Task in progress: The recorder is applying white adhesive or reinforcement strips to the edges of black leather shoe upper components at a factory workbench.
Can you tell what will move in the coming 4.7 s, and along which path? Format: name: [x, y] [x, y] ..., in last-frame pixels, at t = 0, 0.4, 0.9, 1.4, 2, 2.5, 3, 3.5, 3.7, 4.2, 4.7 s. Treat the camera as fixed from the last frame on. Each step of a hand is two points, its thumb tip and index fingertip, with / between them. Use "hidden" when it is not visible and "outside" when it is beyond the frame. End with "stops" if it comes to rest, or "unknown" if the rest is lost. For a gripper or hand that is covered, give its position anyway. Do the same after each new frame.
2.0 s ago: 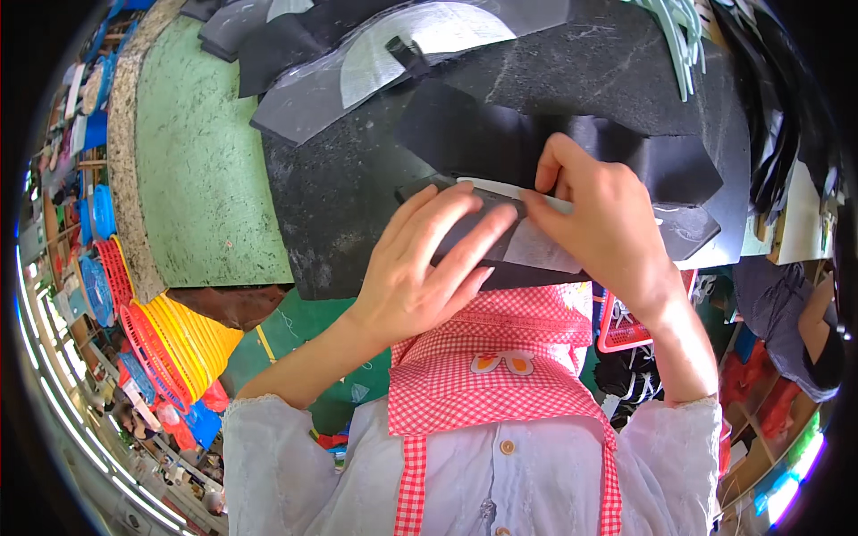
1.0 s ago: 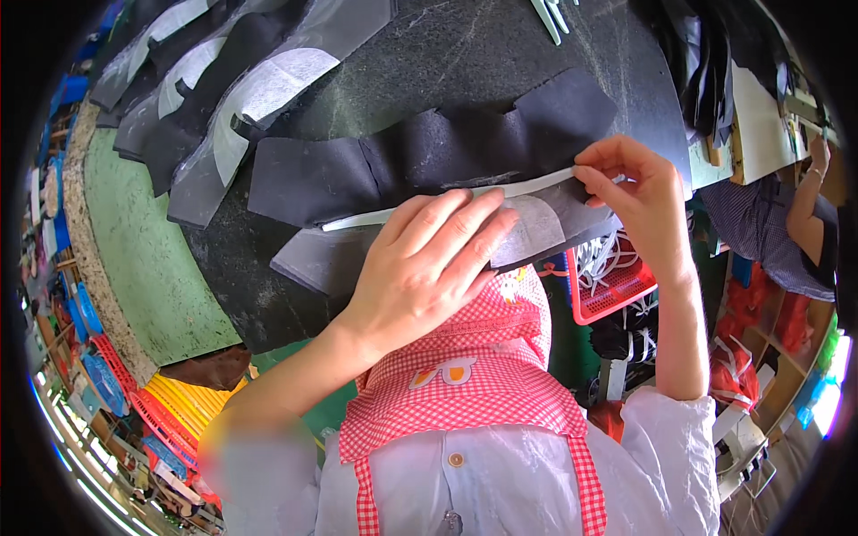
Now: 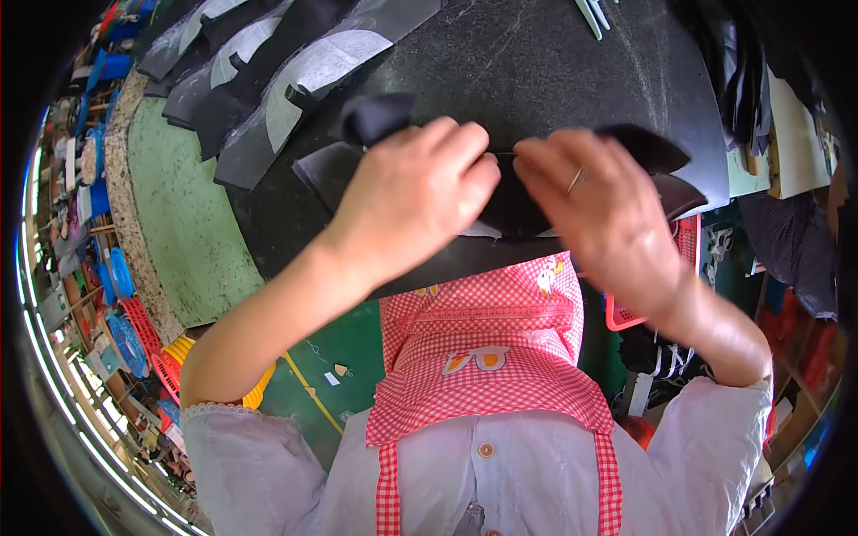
black leather shoe upper: [507, 190] [462, 198] [407, 214] [462, 200] [489, 214] [539, 192] [515, 195] [461, 204] [450, 210] [388, 222] [419, 214]
left hand: [459, 187]/[482, 160] [347, 203]/[403, 135] [335, 165]/[373, 151] [375, 276]/[372, 196] [569, 201]/[570, 154] [545, 211]/[575, 177] [497, 243]/[533, 208] [386, 231]/[413, 187] [374, 230]/[398, 170] [390, 206]/[401, 172] [423, 233]/[442, 192]
right hand: [556, 207]/[531, 169] [493, 237]/[495, 190] [469, 221]/[431, 172] [507, 248]/[489, 218] [659, 157]/[632, 129] [647, 191]/[622, 171] [600, 241]/[599, 189] [542, 232]/[515, 210] [471, 250]/[445, 186] [436, 185]/[443, 178] [528, 225]/[484, 199]

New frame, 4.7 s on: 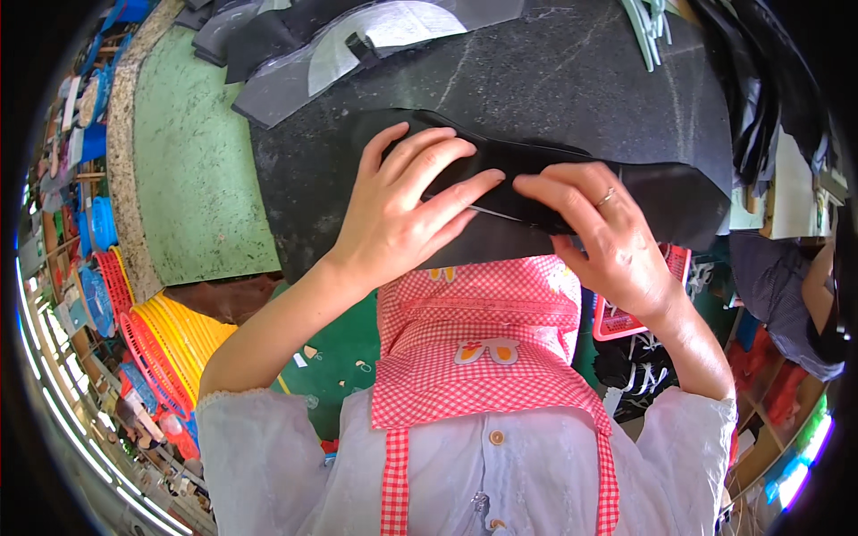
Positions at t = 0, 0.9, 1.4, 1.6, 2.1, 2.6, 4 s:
black leather shoe upper: [530, 181] [756, 72] [760, 89] stops
black leather shoe upper: [359, 24] [359, 24] [359, 24] [359, 24] [359, 24] [403, 2] [517, 169]
white reinforcement strip: hidden hidden [575, 74] [590, 90] [631, 193] [660, 126] [530, 180]
bundle of white strips: [648, 20] [648, 20] outside outside outside [650, 17] [650, 17]
left hand: [459, 214]/[491, 176] [376, 67]/[386, 16] [379, 70]/[390, 20] [426, 75]/[452, 14] [607, 71]/[650, 39] [414, 48]/outside [449, 258]/[453, 190]
right hand: [565, 222]/[537, 189] [738, 96]/[748, 78] [570, 146]/[556, 128] [588, 136]/[580, 120] [629, 193]/[627, 180] [664, 148]/[669, 141] [598, 181]/[601, 162]

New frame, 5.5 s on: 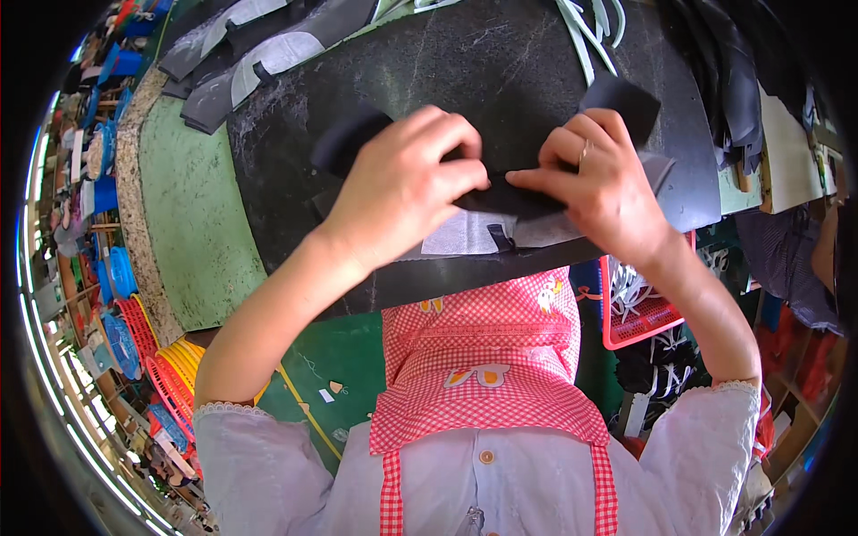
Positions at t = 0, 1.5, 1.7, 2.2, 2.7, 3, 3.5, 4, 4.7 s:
black leather shoe upper: [496, 198] [528, 221] [513, 219] [500, 201] [489, 207] [488, 215] [492, 216] [492, 215] [501, 213]
left hand: [460, 197]/[472, 182] [368, 242]/[396, 209] [396, 298]/[399, 228] [557, 214]/[554, 163] [545, 210]/[553, 184] [538, 245]/[564, 202] [507, 274]/[541, 242] [479, 263]/[500, 221] [488, 261]/[527, 205]
right hand: [549, 198]/[527, 171] [443, 265]/[410, 225] [538, 261]/[496, 229] [638, 161]/[622, 136] [623, 186]/[614, 164] [656, 213]/[624, 188] [605, 256]/[583, 210] [554, 274]/[539, 226] [567, 258]/[564, 223]

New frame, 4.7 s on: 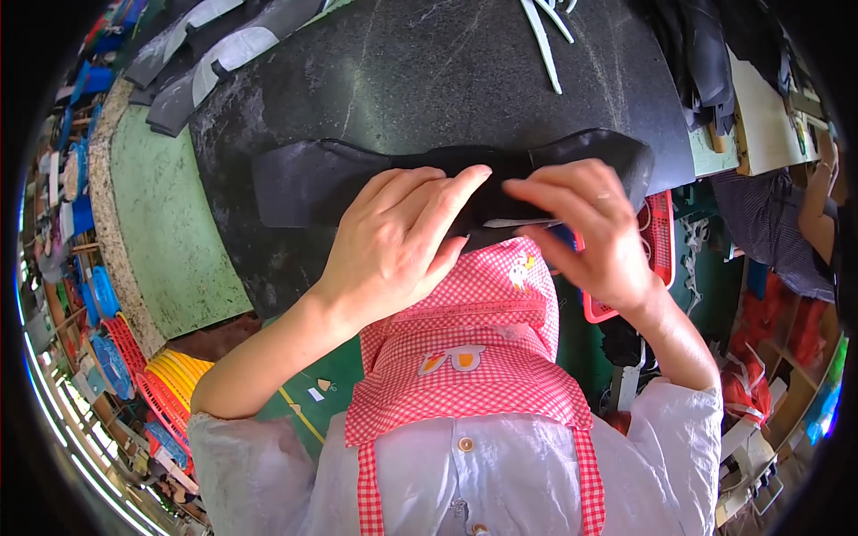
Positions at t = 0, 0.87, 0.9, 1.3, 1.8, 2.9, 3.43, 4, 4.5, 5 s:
black leather shoe upper: [463, 188] [460, 176] [463, 171] [676, 3] stops
black leather shoe upper: [223, 48] [223, 48] [223, 48] [223, 48] [249, 44] [406, 172] [422, 178] [432, 173] [426, 174] [439, 183]
white reinforcement strip: hidden hidden hidden hidden [506, 76] [397, 188] [426, 182] [428, 178] [414, 177] hidden
left hand: [449, 235]/[483, 171] [440, 205]/[444, 191] [432, 179]/[435, 165] [196, 44]/[200, 3] [204, 85]/[217, 40] [358, 277]/[373, 244] [369, 260]/[360, 208] [456, 252]/[462, 189] [445, 246]/[450, 214] [383, 178]/[399, 161]
right hand: [532, 226]/[524, 188] [561, 200]/[547, 176] [583, 182]/[575, 155] [743, 68]/[750, 58] [507, 138]/[505, 127] [367, 196]/[375, 184] [511, 161]/[513, 145] [540, 139]/[543, 128] [489, 144]/[459, 61] [473, 173]/[450, 153]

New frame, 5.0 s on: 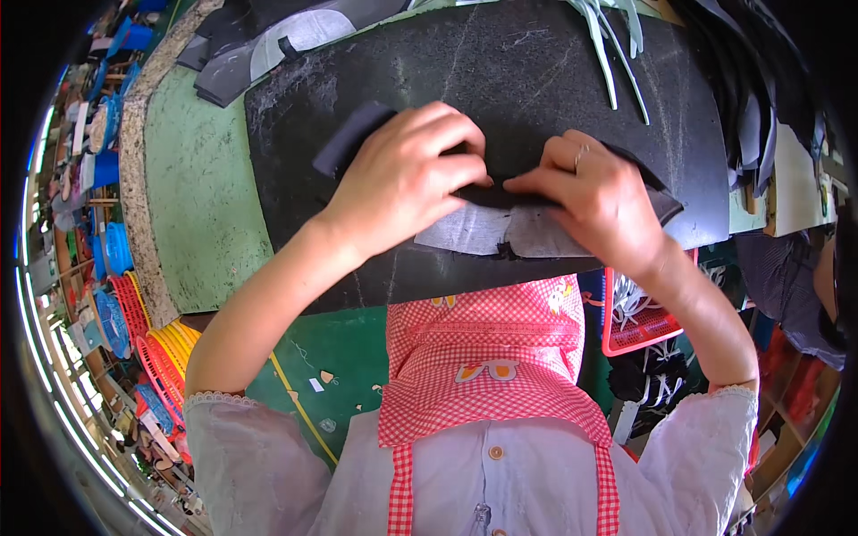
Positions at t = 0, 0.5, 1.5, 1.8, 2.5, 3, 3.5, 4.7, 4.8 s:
black leather shoe upper: [503, 208] [486, 225] [488, 217] [490, 224] [495, 220] [488, 206] [479, 218] [484, 230] [486, 229]
left hand: [454, 195]/[473, 181] [365, 229]/[414, 171] [363, 180]/[382, 169] [353, 184]/[376, 176] [386, 293]/[383, 212] [557, 201]/[550, 163] [537, 229]/[565, 195] [555, 251]/[592, 210] [558, 252]/[594, 210]
right hand: [543, 206]/[525, 183] [518, 271]/[515, 227] [472, 243]/[426, 190] [456, 250]/[421, 206] [518, 259]/[500, 236] [630, 179]/[626, 145] [633, 205]/[610, 188] [636, 211]/[650, 203] [630, 214]/[644, 207]

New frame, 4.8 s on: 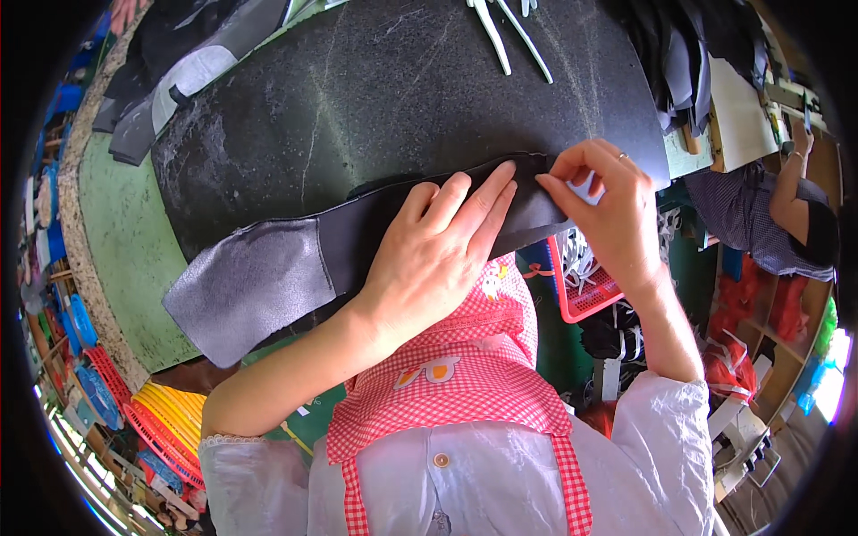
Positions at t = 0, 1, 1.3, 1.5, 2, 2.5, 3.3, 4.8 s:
black leather shoe upper: [402, 228] [402, 229] [404, 226] [405, 226] [407, 228] [390, 232] [386, 219] hidden
black leather shoe upper: [185, 70] [185, 70] [185, 70] [185, 70] [185, 70] [185, 70] [185, 70] [144, 37]
left hand: [473, 238]/[504, 186] [477, 238]/[503, 186] [476, 235]/[503, 183] [478, 236]/[505, 183] [485, 236]/[504, 184] [450, 278]/[476, 220] [280, 249]/[295, 210] [93, 121]/[95, 65]
right hand: [547, 181]/[562, 171] [550, 181]/[553, 172] [567, 148]/[576, 151] [549, 152]/[564, 159] [546, 158]/[562, 152] [501, 241]/[488, 195] [524, 227]/[496, 204] outside

